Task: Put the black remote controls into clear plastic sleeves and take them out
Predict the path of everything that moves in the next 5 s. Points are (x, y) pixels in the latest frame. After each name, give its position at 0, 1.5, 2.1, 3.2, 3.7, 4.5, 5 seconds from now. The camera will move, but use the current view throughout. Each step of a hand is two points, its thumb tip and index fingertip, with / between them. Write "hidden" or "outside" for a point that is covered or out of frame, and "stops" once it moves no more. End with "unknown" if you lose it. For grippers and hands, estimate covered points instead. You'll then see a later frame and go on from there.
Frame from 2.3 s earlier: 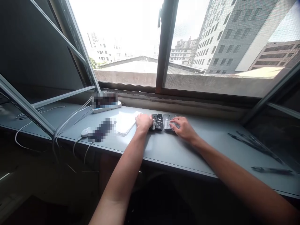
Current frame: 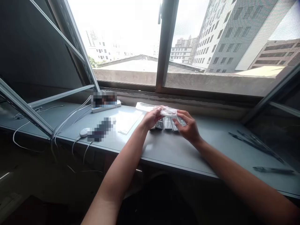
clear plastic sleeve: (156, 110) (157, 116) (159, 118) (157, 116) (157, 112) (153, 113) (150, 111)
left hand: (161, 107)/(164, 106) (142, 109)/(146, 105) (140, 109)/(145, 105) (137, 110)/(142, 105) (139, 103)/(145, 104) (146, 105)/(145, 102) (144, 105)/(143, 103)
right hand: (174, 119)/(172, 114) (169, 128)/(165, 116) (168, 129)/(164, 119) (171, 126)/(167, 114) (172, 124)/(168, 112) (168, 127)/(164, 117) (162, 137)/(157, 127)

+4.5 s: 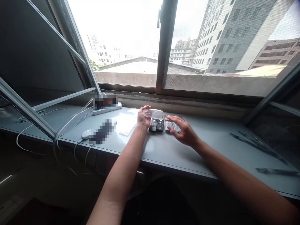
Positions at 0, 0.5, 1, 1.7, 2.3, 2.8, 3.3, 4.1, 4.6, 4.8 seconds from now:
black remote control: (160, 124) (161, 127) (158, 130) (160, 130) (169, 119) (170, 114) (178, 118) stops
right hand: (169, 128)/(164, 118) (162, 138)/(158, 129) (162, 141)/(155, 134) (162, 141)/(156, 136) (170, 123)/(171, 124) (175, 118)/(175, 115) (179, 115)/(173, 115) stops

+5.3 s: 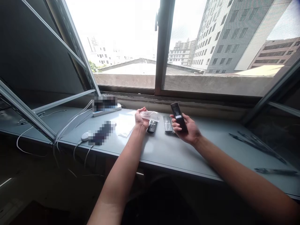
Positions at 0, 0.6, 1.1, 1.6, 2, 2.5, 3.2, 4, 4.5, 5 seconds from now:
black remote control: (179, 117) (177, 120) (174, 122) (175, 121) (174, 122) (172, 130) (167, 120) (165, 131) (166, 126) (165, 122)
clear plastic sleeve: (149, 116) (149, 115) (149, 116) (149, 115) (149, 116) (149, 115) (145, 113) (141, 115) (146, 109) (150, 109)
left hand: (144, 109)/(143, 108) (144, 109)/(143, 108) (144, 109)/(143, 108) (144, 109)/(143, 108) (144, 109)/(143, 108) (143, 109)/(143, 108) (135, 109)/(140, 107) (137, 108)/(140, 106) (152, 106)/(154, 105) (159, 110)/(161, 109)
right hand: (180, 115)/(174, 114) (178, 117)/(171, 116) (176, 118)/(170, 118) (176, 116)/(171, 117) (175, 118)/(171, 117) (166, 131)/(166, 126) (167, 125)/(165, 124) (166, 130)/(162, 129) (167, 126)/(163, 120) (166, 126)/(165, 118)

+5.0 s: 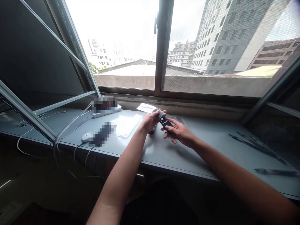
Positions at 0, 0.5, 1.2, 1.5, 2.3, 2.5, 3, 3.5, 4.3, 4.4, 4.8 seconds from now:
black remote control: (165, 122) (158, 122) (163, 116) (156, 121) (158, 116) (161, 115) (153, 111) (146, 114) (162, 117) (161, 120) (160, 118)
clear plastic sleeve: (150, 110) (148, 107) (157, 105) (150, 114) (157, 113) (160, 112) (153, 110) (145, 113) (162, 116) (161, 119) (160, 117)
left hand: (159, 111)/(161, 110) (155, 108)/(156, 107) (166, 114)/(166, 113) (151, 106)/(153, 106) (165, 111)/(163, 115) (167, 112)/(166, 117) (159, 108)/(159, 109) (149, 108)/(148, 108) (169, 117)/(170, 113) (165, 112)/(167, 111) (163, 111)/(165, 109)
right hand: (166, 127)/(165, 119) (163, 130)/(163, 133) (166, 125)/(165, 128) (162, 130)/(164, 134) (164, 129)/(164, 119) (165, 127)/(165, 118) (167, 125)/(164, 120) (165, 126)/(163, 126) (164, 127)/(162, 132) (163, 127)/(162, 133) (163, 128)/(160, 134)

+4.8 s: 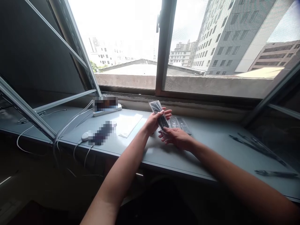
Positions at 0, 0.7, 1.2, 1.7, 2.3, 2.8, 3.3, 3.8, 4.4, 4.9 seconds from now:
black remote control: (161, 118) (162, 120) (168, 120) (170, 120) (164, 115) (164, 115) (162, 118) (162, 122) stops
clear plastic sleeve: (160, 117) (162, 119) (168, 118) (170, 118) (163, 113) (164, 114) (162, 117) (162, 121) stops
black remote control: (152, 129) (152, 129) (152, 129) (152, 129) (152, 129) (152, 129) (152, 129) (152, 129) (152, 129) (154, 123)
left hand: (164, 111)/(166, 109) (161, 112)/(168, 112) (169, 116)/(175, 119) (169, 117)/(173, 120) (165, 112)/(169, 113) (167, 114)/(168, 111) (165, 118)/(162, 109) (163, 125)/(164, 114) (159, 117)/(159, 109) (156, 122)/(157, 118)
right hand: (163, 128)/(160, 133) (161, 137)/(158, 136) (166, 131)/(163, 134) (170, 128)/(167, 129) (175, 117)/(174, 116) (168, 124)/(170, 115) (167, 130)/(164, 124) (168, 130)/(163, 129) (166, 132)/(163, 132) (165, 132)/(163, 133)

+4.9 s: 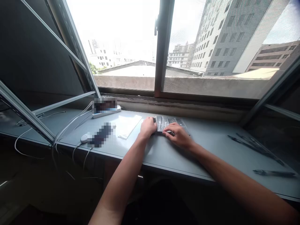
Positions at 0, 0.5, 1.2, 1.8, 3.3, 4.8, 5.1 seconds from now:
clear plastic sleeve: (129, 127) (129, 127) (129, 127) (129, 127) (160, 110) (151, 115) (151, 115)
left hand: (156, 123)/(156, 119) (156, 123)/(154, 120) (153, 119)/(147, 122) (150, 119)/(144, 121) (154, 107)/(155, 106) (162, 113)/(163, 113) (165, 116)/(166, 115)
right hand: (164, 133)/(162, 134) (165, 132)/(163, 134) (165, 132)/(163, 133) (166, 131)/(165, 133) (171, 122)/(169, 120) (173, 123)/(169, 116) (171, 125)/(167, 119)

